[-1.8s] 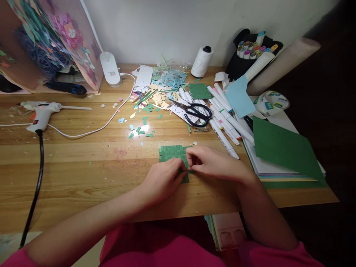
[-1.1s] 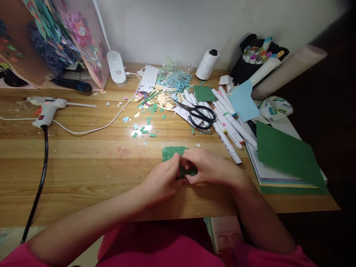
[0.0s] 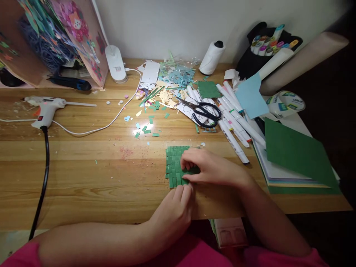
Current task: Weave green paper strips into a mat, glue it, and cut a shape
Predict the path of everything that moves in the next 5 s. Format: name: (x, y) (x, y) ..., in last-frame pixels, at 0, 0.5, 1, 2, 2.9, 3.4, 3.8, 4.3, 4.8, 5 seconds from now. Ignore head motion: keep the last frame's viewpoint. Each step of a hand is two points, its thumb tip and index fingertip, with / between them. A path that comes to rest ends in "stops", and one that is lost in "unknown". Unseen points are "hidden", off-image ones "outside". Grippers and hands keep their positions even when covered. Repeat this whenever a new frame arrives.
left hand: (187, 202)/(191, 190) (190, 203)/(191, 196) (190, 209)/(192, 193) (191, 212)/(196, 192) (164, 166)/(165, 149) (163, 149)/(169, 144) (164, 147)/(166, 149) (164, 144)/(167, 145) (164, 144)/(168, 143) (164, 143)/(166, 142)
right hand: (187, 175)/(187, 172) (185, 175)/(187, 173) (177, 176)/(181, 172) (187, 174)/(184, 174) (192, 152)/(190, 149) (189, 149)/(188, 149) (190, 147)/(187, 148) (191, 146)/(189, 149) (191, 144)/(189, 148) (191, 143)/(191, 147)

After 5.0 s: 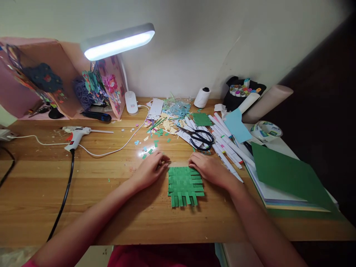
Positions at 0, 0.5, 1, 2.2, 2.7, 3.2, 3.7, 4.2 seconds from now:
strip of clear tape: hidden hidden hidden hidden (180, 162) (175, 160) (175, 160) (212, 139)
left hand: (168, 164)/(170, 163) (186, 195)/(195, 179) (189, 207)/(196, 180) (189, 205)/(196, 181) (188, 204)/(196, 181) (188, 202)/(195, 180) (188, 202)/(195, 180) (186, 192)/(192, 177)
right hand: (191, 164)/(191, 168) (190, 163)/(190, 166) (190, 163)/(189, 165) (188, 160)/(187, 163) (184, 156)/(184, 159) (186, 155)/(185, 158) (186, 156)/(185, 159) (220, 135)/(221, 136)

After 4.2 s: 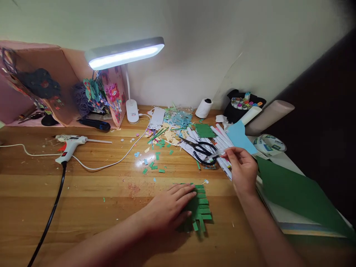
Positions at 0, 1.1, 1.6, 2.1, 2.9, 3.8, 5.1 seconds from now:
green woven paper mat: (194, 205) (192, 206) (192, 207) (192, 207) (191, 206) (190, 208) (179, 179)
strip of clear tape: (218, 154) (270, 133) (259, 138) hidden hidden hidden hidden
left hand: (193, 216)/(199, 197) (181, 190)/(185, 183) (181, 190)/(185, 182) (181, 191)/(186, 184) (181, 191)/(186, 185) (184, 198)/(182, 188) (177, 183)/(173, 171)
right hand: (227, 150)/(228, 151) (279, 133)/(277, 130) (262, 139)/(265, 140) unknown

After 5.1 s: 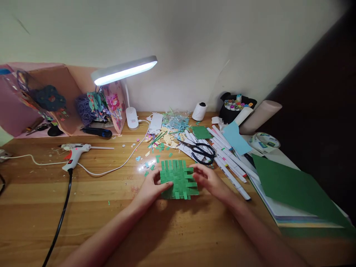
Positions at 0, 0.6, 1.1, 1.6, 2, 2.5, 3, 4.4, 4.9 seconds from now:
green woven paper mat: (179, 179) (179, 189) (176, 189) (179, 194) (179, 191) (180, 186) stops
white hot glue gun: (76, 153) (76, 153) (76, 153) (76, 153) (76, 153) (76, 153) (74, 155) (216, 231) (214, 230)
left hand: (176, 182)/(172, 172) (177, 180)/(176, 182) (172, 181)/(168, 168) (176, 184)/(173, 171) (180, 189)/(176, 176) (151, 167)/(145, 156) (81, 164)/(66, 170) (171, 202)/(168, 197) (167, 194)/(167, 196)
right hand: (192, 171)/(188, 170) (185, 182)/(186, 185) (184, 187)/(186, 186) (184, 190)/(180, 184) (184, 187)/(181, 183) (185, 179)/(188, 181) (196, 170)/(196, 170) (204, 250)/(201, 239) (203, 246)/(197, 235)

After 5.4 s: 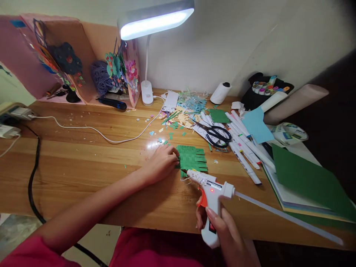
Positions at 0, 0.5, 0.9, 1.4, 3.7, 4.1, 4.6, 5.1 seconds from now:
white hot glue gun: (212, 192) (204, 184) (204, 183) (204, 184) hidden hidden hidden (214, 188)
left hand: (177, 162)/(178, 165) (178, 162)/(177, 166) (177, 162)/(177, 167) (179, 163)/(178, 167) (185, 160)/(184, 164) stops
right hand: (204, 203)/(196, 208) (198, 195)/(195, 208) stops

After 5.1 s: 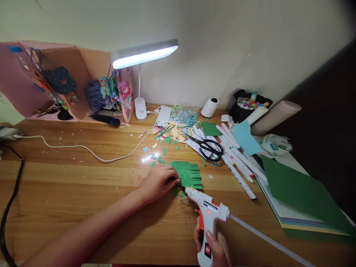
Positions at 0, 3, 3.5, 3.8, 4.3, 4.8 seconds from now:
white hot glue gun: (209, 211) hidden (220, 220) (238, 231) (240, 229) (214, 218)
left hand: (180, 180)/(179, 182) (188, 181)/(184, 181) (189, 183)/(186, 183) (190, 187)/(187, 185) (186, 187)/(186, 187) (194, 264)/(193, 237)

